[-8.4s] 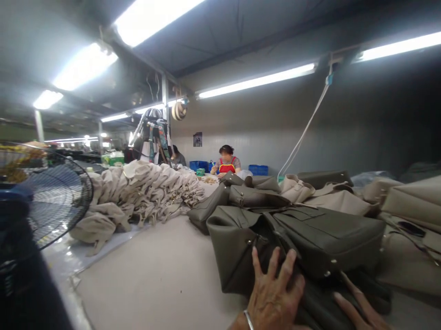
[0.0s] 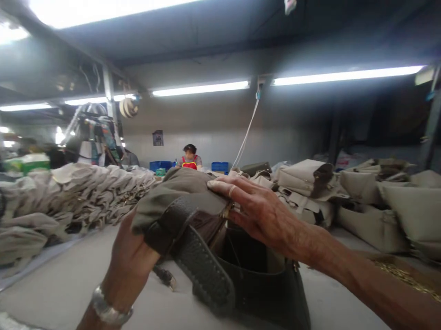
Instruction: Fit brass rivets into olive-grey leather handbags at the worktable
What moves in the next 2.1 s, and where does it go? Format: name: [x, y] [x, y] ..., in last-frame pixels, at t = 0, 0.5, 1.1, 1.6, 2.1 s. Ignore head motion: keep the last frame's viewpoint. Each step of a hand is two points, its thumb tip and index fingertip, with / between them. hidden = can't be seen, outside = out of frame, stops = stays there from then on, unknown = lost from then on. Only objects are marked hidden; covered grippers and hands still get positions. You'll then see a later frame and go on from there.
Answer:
olive fabric zippered liner pouch: [185, 213] [213, 207] [239, 208] [238, 250] [249, 273]
right hand: [225, 209]/[209, 188] [248, 217]/[231, 199] [256, 210]/[254, 214] [258, 240]/[251, 241] [252, 255]/[249, 262]

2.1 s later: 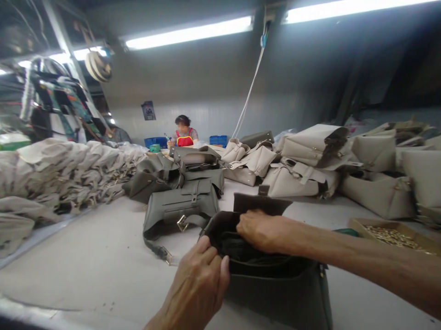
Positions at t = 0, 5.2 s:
olive fabric zippered liner pouch: [249, 251] [272, 272]
open olive-grey leather handbag: [269, 280] [266, 294]
left hand: [225, 258]/[224, 278] [222, 234]/[231, 228]

